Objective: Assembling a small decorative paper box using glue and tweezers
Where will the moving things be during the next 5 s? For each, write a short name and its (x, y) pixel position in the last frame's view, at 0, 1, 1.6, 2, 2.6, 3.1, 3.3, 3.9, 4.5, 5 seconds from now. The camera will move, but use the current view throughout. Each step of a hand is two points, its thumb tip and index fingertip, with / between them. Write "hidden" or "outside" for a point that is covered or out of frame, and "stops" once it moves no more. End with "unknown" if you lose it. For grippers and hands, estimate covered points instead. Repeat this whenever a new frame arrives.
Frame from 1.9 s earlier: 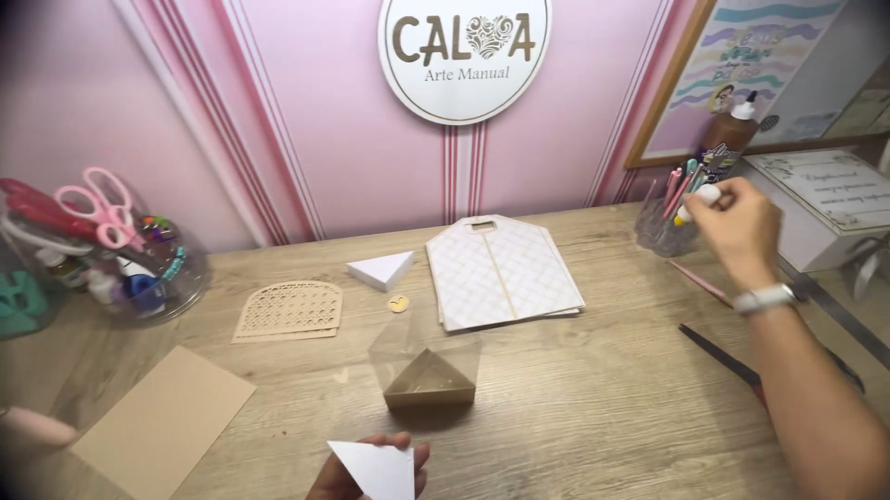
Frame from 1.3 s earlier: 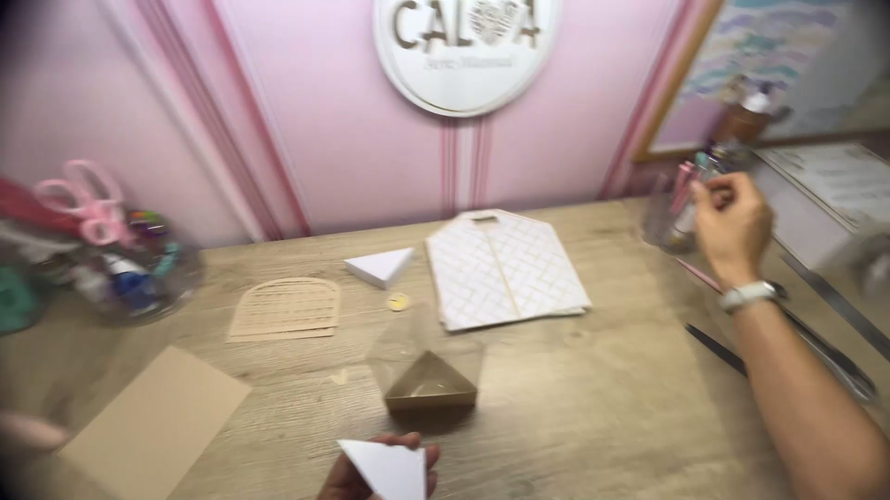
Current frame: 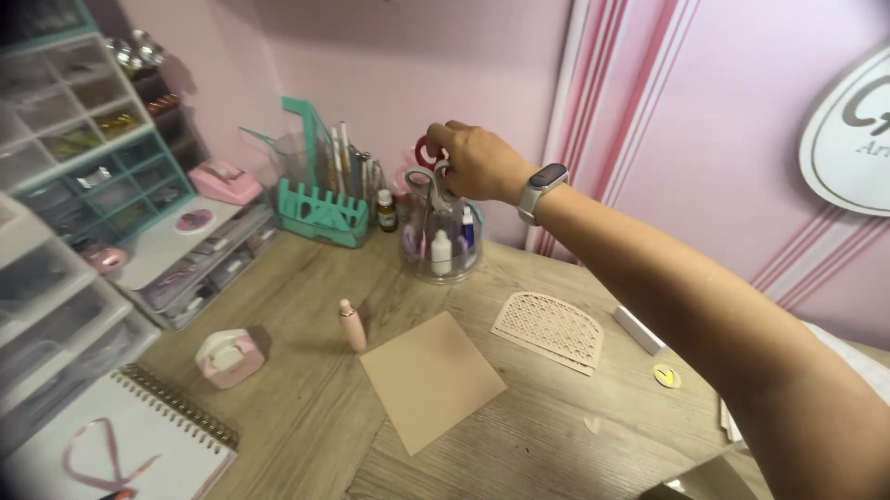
flat white paper triangle: hidden hidden outside outside outside outside outside (860, 471) outside outside
triangular kraft box with clear sides: (697, 496) (697, 496) (697, 496) (697, 496) (697, 496) (697, 496) (697, 496) (697, 496) outside outside
right hand: (452, 174)/(432, 154) (513, 138)/(503, 132) outside outside outside outside outside outside outside outside

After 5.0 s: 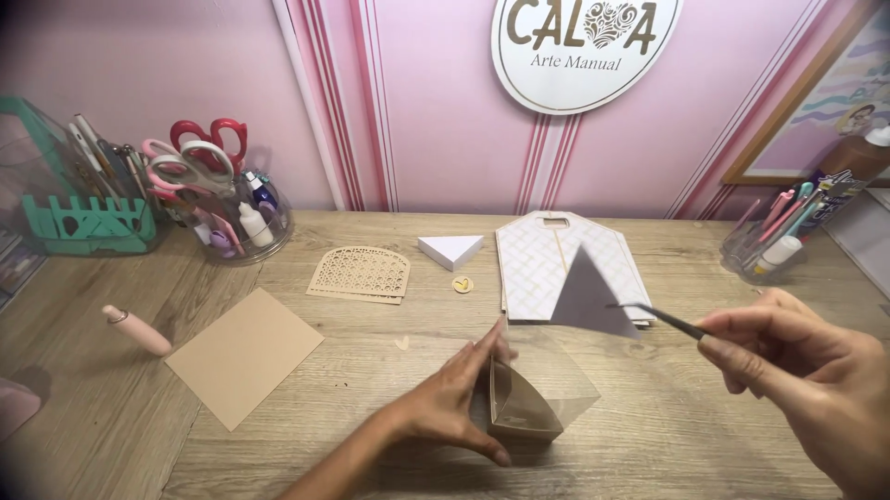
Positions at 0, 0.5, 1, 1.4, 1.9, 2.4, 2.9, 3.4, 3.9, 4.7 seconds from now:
flat white paper triangle: (590, 299) (555, 339) (548, 344) (543, 350) (537, 368) (519, 374) (519, 384) stops
curved metal tweezers: (681, 325) (658, 351) (649, 351) (642, 351) (611, 355) (560, 360) (542, 367) (530, 374) (530, 383) (537, 391)
left hand: (502, 462)/(500, 316) (510, 437)/(498, 341) (517, 436)/(496, 336) (513, 436)/(495, 336) (515, 433)/(497, 332) (518, 431)/(497, 328) (520, 433)/(495, 329) (520, 430)/(493, 326) stops
right hand: (711, 350)/(700, 321) (677, 367)/(663, 348) (656, 360)/(642, 350) (647, 358)/(639, 353) (617, 359)/(610, 361) (590, 352)/(603, 377) (592, 355)/(581, 367) (583, 366)/(575, 374) (561, 367)/(560, 384) (566, 374)/(579, 392)

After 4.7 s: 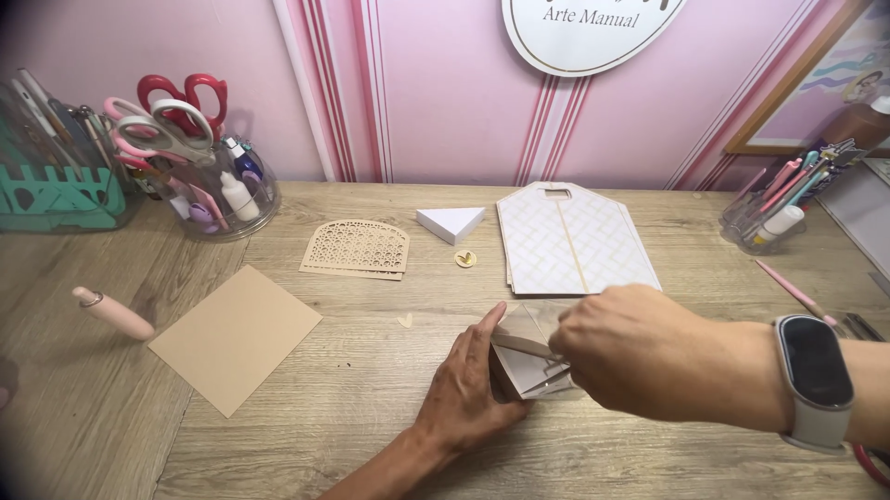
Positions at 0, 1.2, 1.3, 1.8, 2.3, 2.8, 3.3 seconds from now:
flat white paper triangle: (526, 369) (529, 380) (529, 381) (528, 390) stops
triangular kraft box with clear sides: (530, 364) (536, 373) (537, 374) stops
curved metal tweezers: (555, 371) hidden hidden hidden hidden hidden (657, 264)
left hand: (531, 406)/(499, 300) (511, 419)/(511, 314) (509, 417)/(507, 302) (504, 414)/(509, 306) (508, 415)/(510, 306) (508, 413)/(510, 305) (509, 430)/(495, 294)
right hand: (586, 353)/(598, 371) (567, 337)/(580, 349) (574, 335)/(583, 349) (560, 328)/(583, 343) (562, 336)/(583, 349) (570, 335)/(569, 349) (768, 295)/(750, 260)

